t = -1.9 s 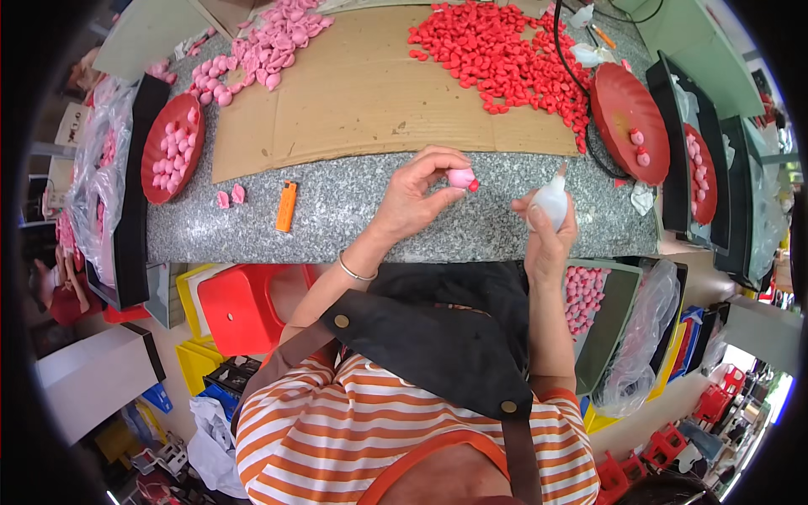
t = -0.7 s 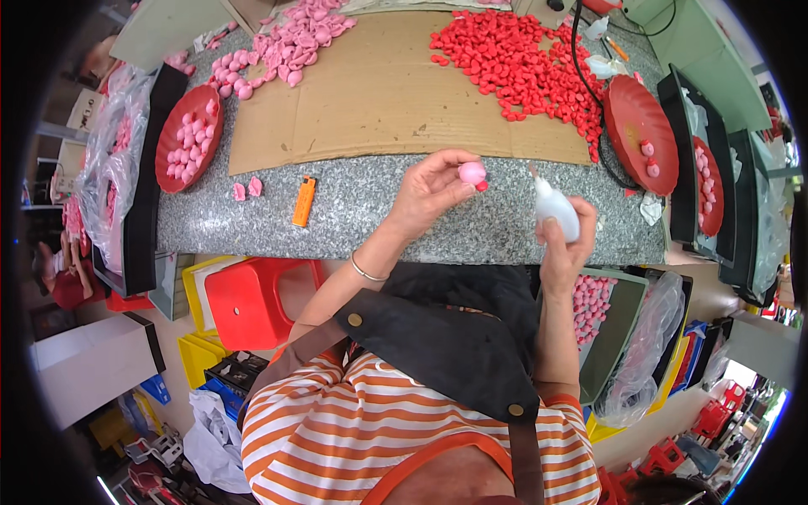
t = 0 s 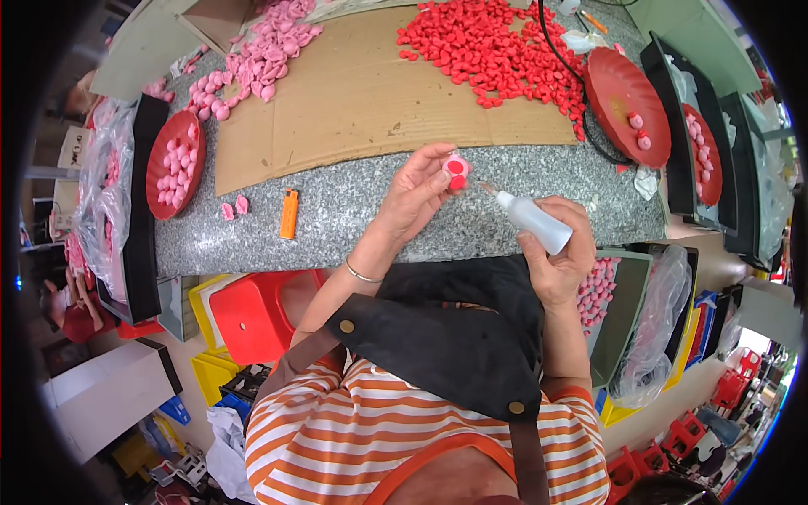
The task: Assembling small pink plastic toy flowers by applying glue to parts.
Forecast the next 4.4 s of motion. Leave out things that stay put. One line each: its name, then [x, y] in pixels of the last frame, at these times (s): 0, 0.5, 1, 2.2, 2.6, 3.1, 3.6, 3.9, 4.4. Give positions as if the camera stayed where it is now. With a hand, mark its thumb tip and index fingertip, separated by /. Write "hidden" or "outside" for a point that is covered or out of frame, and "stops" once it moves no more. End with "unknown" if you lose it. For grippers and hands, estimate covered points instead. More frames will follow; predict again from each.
white plastic glue bottle: [538, 223] [528, 222] [525, 220] stops
right hand: [520, 232]/[544, 207] [512, 230]/[534, 206] [509, 228]/[531, 204] [505, 228]/[526, 205] stops

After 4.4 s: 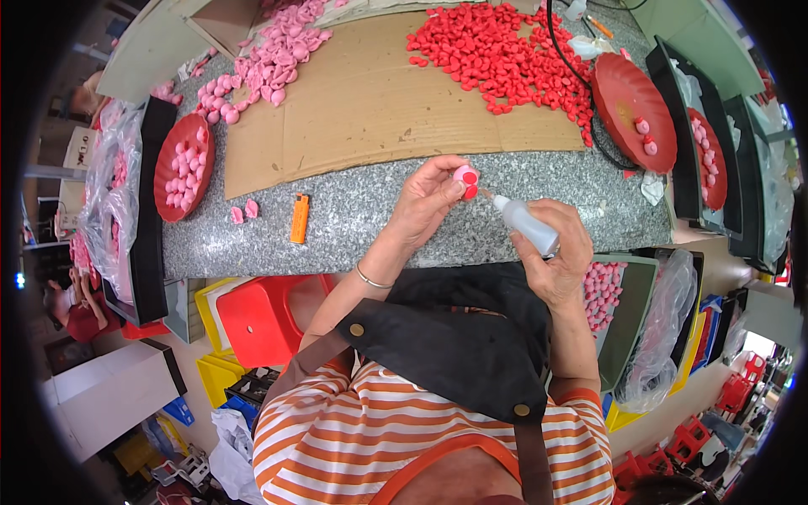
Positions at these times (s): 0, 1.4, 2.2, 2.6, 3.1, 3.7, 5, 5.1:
white plastic glue bottle: [530, 226] [530, 226] [602, 208] stops
round pink toy with two red tips: hidden hidden hidden [471, 214] [464, 221] [454, 224] [435, 236] [436, 235]
right hand: [515, 230]/[533, 212] [517, 231]/[534, 211] [595, 228]/[616, 222] [491, 215]/[486, 199] [475, 224]/[473, 217] [464, 223]/[462, 218] [444, 234]/[439, 233] [444, 233]/[439, 231]

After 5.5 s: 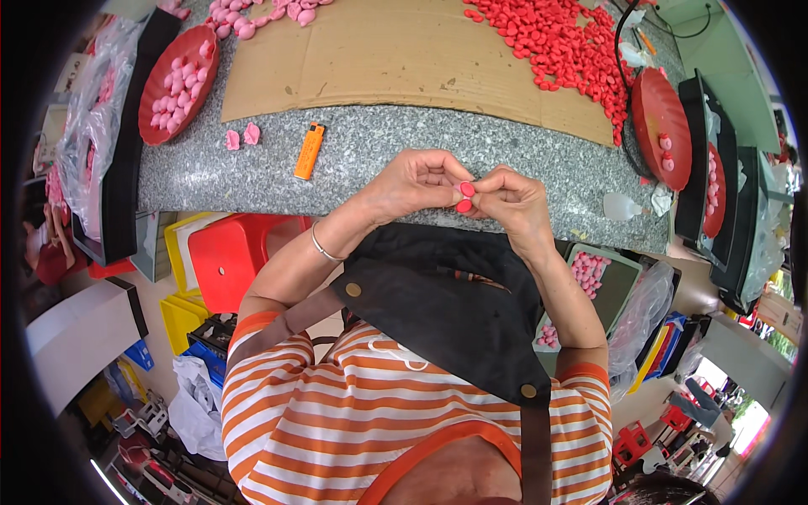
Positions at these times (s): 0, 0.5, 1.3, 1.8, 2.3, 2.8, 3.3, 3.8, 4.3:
round pink toy with two red tips: [466, 196] [459, 195] [470, 208] [472, 197] [488, 186] [489, 186] [502, 181] [503, 186] [486, 171]
left hand: [460, 196]/[469, 186] [453, 196]/[466, 184] [447, 208]/[459, 196] [462, 211]/[472, 176] [476, 194]/[495, 168] [478, 196]/[499, 166] [488, 188]/[504, 165] [492, 191]/[504, 170] [474, 174]/[487, 158]
right hand: [473, 195]/[471, 193] [471, 200]/[468, 190] [459, 226]/[461, 196] [461, 207]/[471, 187] [477, 193]/[492, 181] [478, 192]/[492, 180] [487, 182]/[499, 170] [488, 187]/[501, 179] [473, 173]/[486, 163]

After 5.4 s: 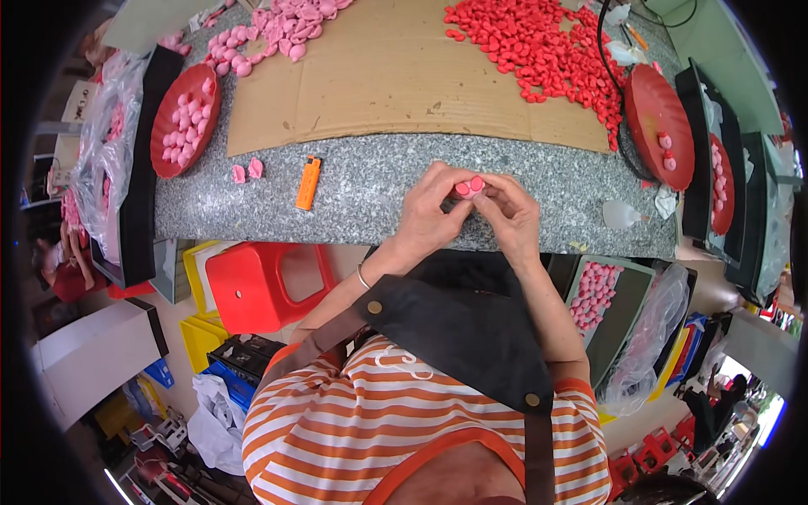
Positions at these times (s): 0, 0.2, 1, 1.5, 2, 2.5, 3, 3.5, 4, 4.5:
round pink toy with two red tips: [470, 187] [474, 194] [473, 205] [468, 231] [464, 243] [463, 240] [462, 236] [462, 226] [461, 189] [466, 194]
left hand: [468, 196]/[473, 176] [477, 209]/[483, 182] [470, 215]/[476, 197] [457, 228]/[464, 222] [456, 246]/[450, 242] [454, 243]/[446, 240] [454, 240]/[446, 236] [455, 227]/[446, 225] [456, 209]/[464, 180] [457, 208]/[460, 179]
right hand: [477, 198]/[478, 176] [482, 203]/[483, 183] [479, 212]/[478, 193] [478, 233]/[475, 214] [472, 246]/[468, 232] [468, 242]/[465, 227] [469, 239]/[464, 226] [468, 230]/[465, 215] [466, 203]/[470, 182] [461, 207]/[466, 186]

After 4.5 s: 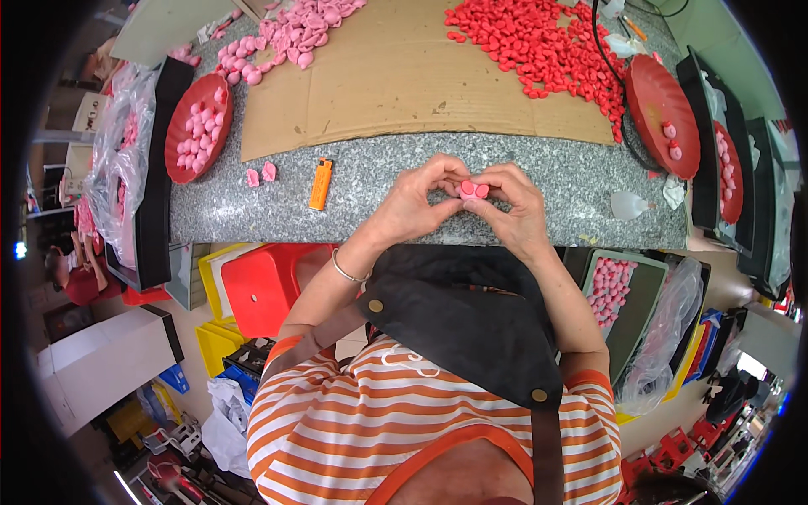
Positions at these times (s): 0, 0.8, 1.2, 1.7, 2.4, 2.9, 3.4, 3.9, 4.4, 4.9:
white plastic glue bottle: [627, 205] [627, 205] [630, 203] [635, 205] [641, 185] [639, 183] [639, 186] [640, 193] [571, 206] [625, 190]
round pink toy with two red tips: [473, 191] [462, 171] hidden hidden hidden hidden hidden hidden hidden hidden
hollow pink plastic piece: hidden hidden hidden hidden hidden hidden outside [494, 96] [502, 153] [502, 135]
left hand: [465, 205]/[467, 176] [463, 188]/[470, 162] [396, 3]/outside [527, 272]/[529, 257] [388, 72]/[391, 62] outside outside [480, 104]/[494, 73] [487, 156]/[500, 137] [486, 139]/[497, 123]
right hand: [469, 203]/[473, 182] [617, 230]/[656, 230] [613, 191]/[630, 184] [622, 196]/[631, 194] [627, 178]/[637, 175] [621, 184]/[633, 179] [622, 185]/[633, 179] [629, 186]/[638, 178] [561, 211]/[574, 167] [619, 189]/[635, 180]

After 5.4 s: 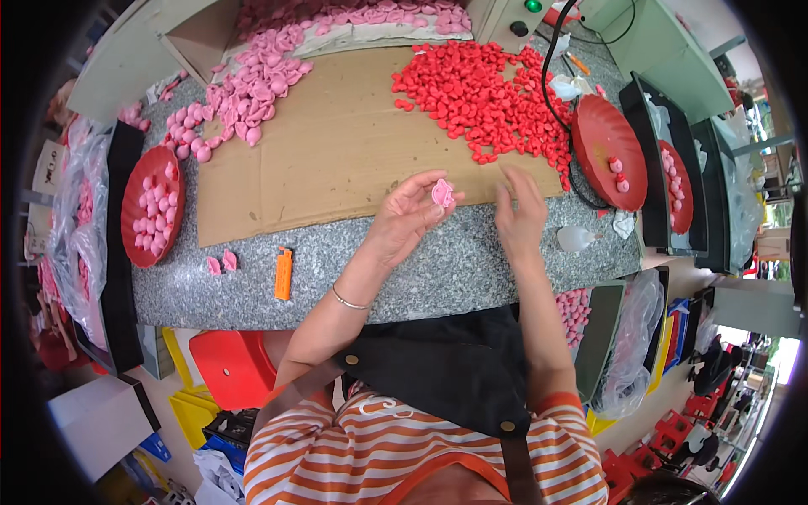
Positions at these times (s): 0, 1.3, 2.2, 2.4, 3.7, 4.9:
small red plastic piece: hidden [462, 204] [461, 204] [459, 206] [457, 204] [451, 179]
left hand: [442, 208]/[446, 174] [446, 206]/[449, 192] [450, 211]/[452, 202] [449, 211]/[453, 197] [447, 211]/[450, 200] [440, 184]/[442, 173]
right hand: [502, 188]/[506, 173] [463, 214]/[462, 190] [461, 214]/[457, 194] [461, 214]/[460, 194] [456, 214]/[454, 196] [451, 188]/[454, 170]

